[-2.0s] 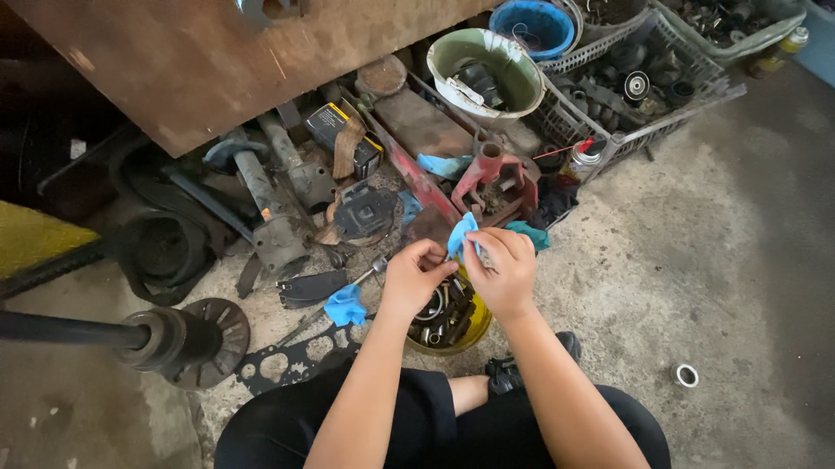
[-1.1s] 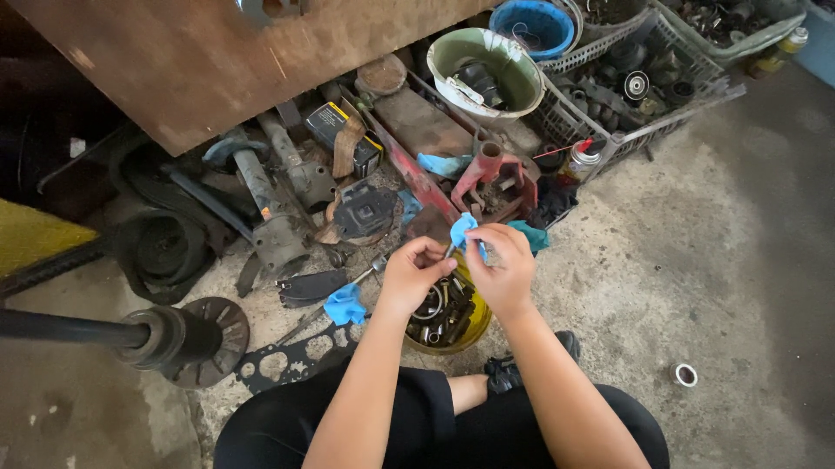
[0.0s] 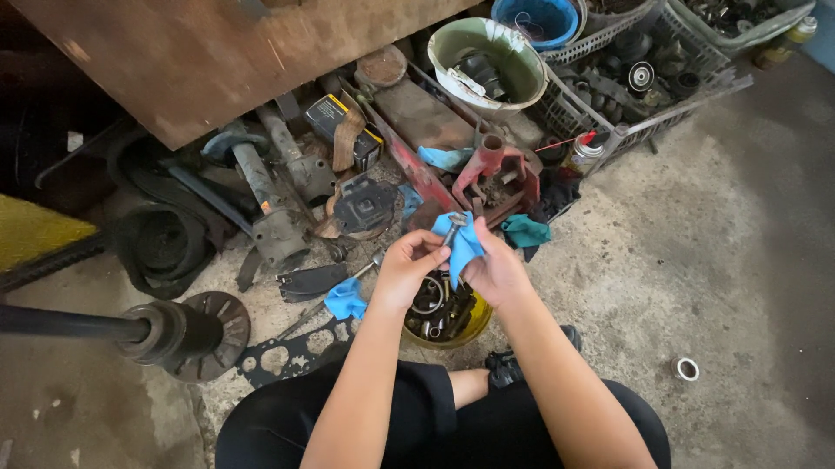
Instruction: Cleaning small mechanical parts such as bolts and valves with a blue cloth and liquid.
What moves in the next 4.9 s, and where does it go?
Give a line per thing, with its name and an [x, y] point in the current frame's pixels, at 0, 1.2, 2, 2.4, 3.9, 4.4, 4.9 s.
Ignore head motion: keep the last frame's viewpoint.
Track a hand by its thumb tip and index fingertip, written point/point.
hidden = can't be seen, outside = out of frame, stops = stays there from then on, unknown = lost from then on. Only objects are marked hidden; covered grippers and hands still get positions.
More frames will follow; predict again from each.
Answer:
blue cleaning cloth: [462, 245] [473, 211] [465, 244] [473, 247] [457, 249] [475, 227] [458, 249]
short steel bolt: [451, 232] [459, 241] [446, 250] [453, 255] [435, 236] [417, 214] [454, 230]
left hand: [447, 251]/[445, 246] [451, 259]/[448, 251] [448, 258]/[443, 247] [453, 268]/[448, 258] [428, 240]/[424, 241] [421, 233]/[413, 227] [446, 250]/[444, 242]
right hand: [480, 218]/[454, 225] [501, 217]/[481, 220] [486, 228]/[482, 218] [488, 239]/[477, 234] [464, 241]/[450, 228] [488, 224]/[477, 209] [465, 233]/[456, 227]

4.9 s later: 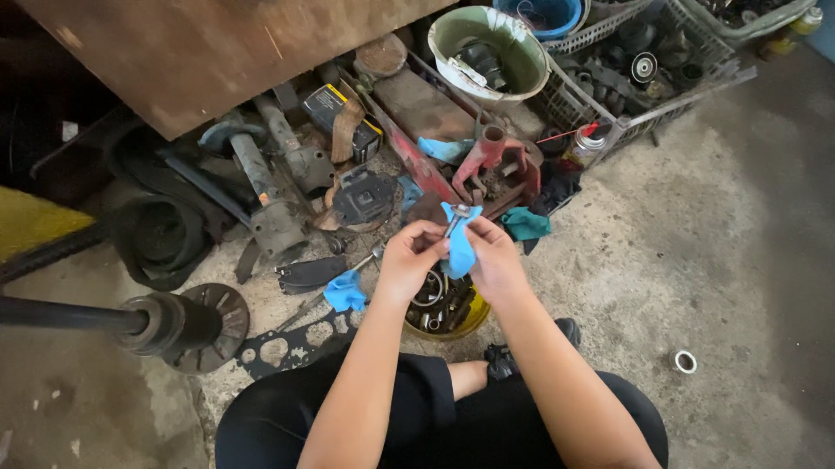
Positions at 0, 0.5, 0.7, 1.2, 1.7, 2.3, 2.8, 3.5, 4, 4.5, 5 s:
blue cleaning cloth: [459, 242] [458, 240] [460, 238] [468, 242] [458, 245] [445, 272] [460, 242] [453, 251] [488, 240] [465, 233] [482, 245]
short steel bolt: [455, 223] [464, 217] [464, 218] [475, 223] [466, 227] [439, 233] [472, 220] [445, 226] [424, 230] [451, 239] [458, 251]
left hand: [448, 244]/[445, 235] [449, 248]/[448, 240] [448, 248]/[448, 239] [458, 254]/[454, 240] [447, 244]/[446, 237] [420, 230]/[426, 227] [428, 235]/[434, 233] [444, 249]/[441, 226] [428, 228]/[430, 212] [447, 251]/[445, 226] [463, 259]/[448, 220]
right hand: [467, 226]/[458, 220] [467, 228]/[458, 227] [466, 231]/[457, 224] [467, 228]/[466, 221] [459, 235]/[461, 222] [455, 248]/[448, 239] [471, 228]/[465, 223] [458, 236]/[452, 227] [500, 214]/[492, 206] [465, 229]/[458, 220] [476, 246]/[474, 237]

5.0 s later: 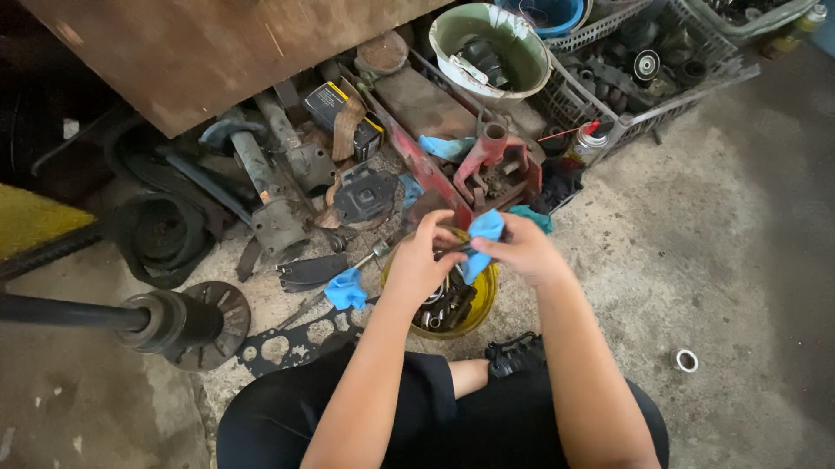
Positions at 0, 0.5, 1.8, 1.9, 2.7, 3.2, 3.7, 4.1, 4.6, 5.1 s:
blue cleaning cloth: [483, 241] [524, 244] [510, 235] [506, 237] [448, 249] [444, 245] [436, 222] [444, 220] [432, 255] [436, 256]
short steel bolt: [459, 248] [512, 255] hidden hidden hidden hidden hidden hidden hidden hidden
left hand: [463, 255]/[449, 216] [422, 259]/[421, 256] [426, 272]/[426, 257] [426, 270]/[427, 255] [440, 252]/[436, 243] [439, 237]/[439, 238] [424, 225]/[419, 220] [428, 220]/[432, 205] [428, 224]/[430, 201] [427, 239]/[423, 201]
right hand: [477, 242]/[475, 233] [521, 249]/[526, 237] [508, 240]/[518, 218] [501, 239]/[520, 212] [441, 247]/[450, 244] [452, 228]/[460, 229] [452, 229]/[459, 217] [450, 230]/[458, 186] [457, 240]/[466, 236] [452, 232]/[457, 222]

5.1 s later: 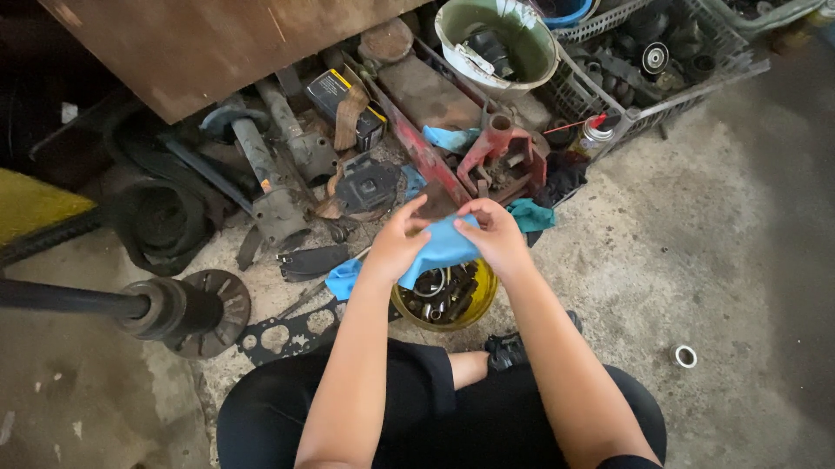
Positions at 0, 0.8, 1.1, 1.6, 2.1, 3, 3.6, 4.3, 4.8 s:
blue cleaning cloth: [440, 248] [444, 234] [446, 228] [548, 195] [497, 244] [511, 262] [477, 266] [544, 186] [531, 226]
left hand: [431, 231]/[427, 192] [427, 256]/[453, 218] [453, 276]/[491, 229] [428, 249]/[432, 246] [429, 256]/[431, 252] [423, 269]/[425, 263] [461, 246]/[461, 239] [436, 249]/[434, 243] [441, 264]/[443, 254]
right hand: [456, 224]/[461, 214] [443, 229]/[432, 220] [478, 222]/[459, 221] [577, 179]/[562, 172] [498, 246]/[506, 244] [516, 246]/[523, 243] [471, 254]/[474, 250] [588, 181]/[565, 163] [574, 187]/[545, 178]

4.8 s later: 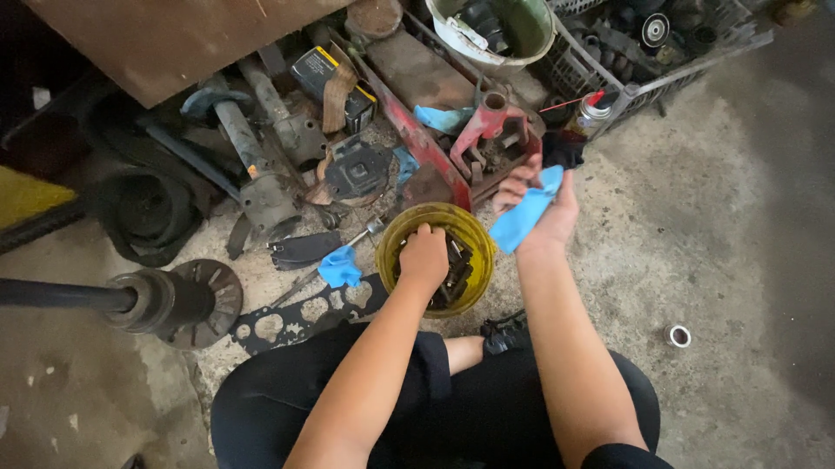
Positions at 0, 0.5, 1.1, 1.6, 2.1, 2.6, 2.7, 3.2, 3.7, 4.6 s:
blue cleaning cloth: [524, 211] [509, 213] [483, 227] [454, 220] [436, 215] [431, 209] [442, 217] [462, 226] [459, 230] [442, 231]
left hand: [434, 251]/[435, 240] [435, 249]/[436, 240] [439, 255]/[421, 250] [451, 228]/[443, 214] [407, 203]/[404, 198] [388, 199]/[391, 183] [407, 227]/[410, 222] [420, 247]/[417, 243] [417, 246]/[420, 242] [425, 238]/[416, 239]
right hand: [568, 169]/[538, 161] [538, 176]/[511, 167] [477, 194]/[475, 194] [480, 181]/[483, 190] [467, 239]/[475, 225] [459, 212]/[459, 201] [470, 208]/[472, 202] [448, 247]/[451, 248] [445, 249]/[447, 253] [423, 240]/[443, 248]

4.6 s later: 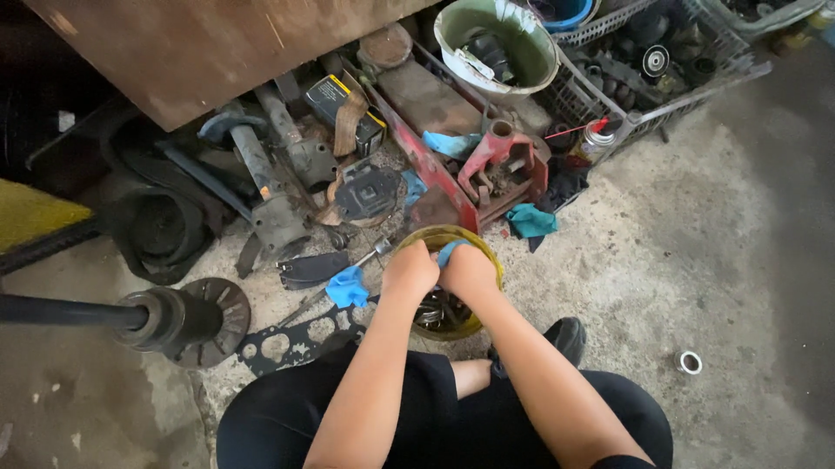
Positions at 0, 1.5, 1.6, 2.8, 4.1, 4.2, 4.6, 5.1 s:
blue cleaning cloth: [450, 251] [492, 210] [487, 209] [478, 213] [461, 221] [463, 226] [449, 231] [454, 232]
long brass-coloured bolt: hidden [473, 219] [471, 218] [475, 209] [468, 212] [474, 212] [459, 230] [467, 226]
left hand: [433, 258]/[424, 259] [452, 243]/[457, 240] [452, 243]/[456, 238] [452, 237]/[455, 227] [442, 233]/[439, 225] [444, 238]/[443, 231] [425, 227]/[430, 204] [423, 221]/[421, 216]
right hand: [431, 260]/[450, 268] [484, 214]/[482, 193] [480, 217]/[477, 196] [491, 207]/[492, 192] [469, 216]/[467, 209] [468, 221]/[465, 211] [463, 227]/[456, 218] [477, 221]/[473, 209]

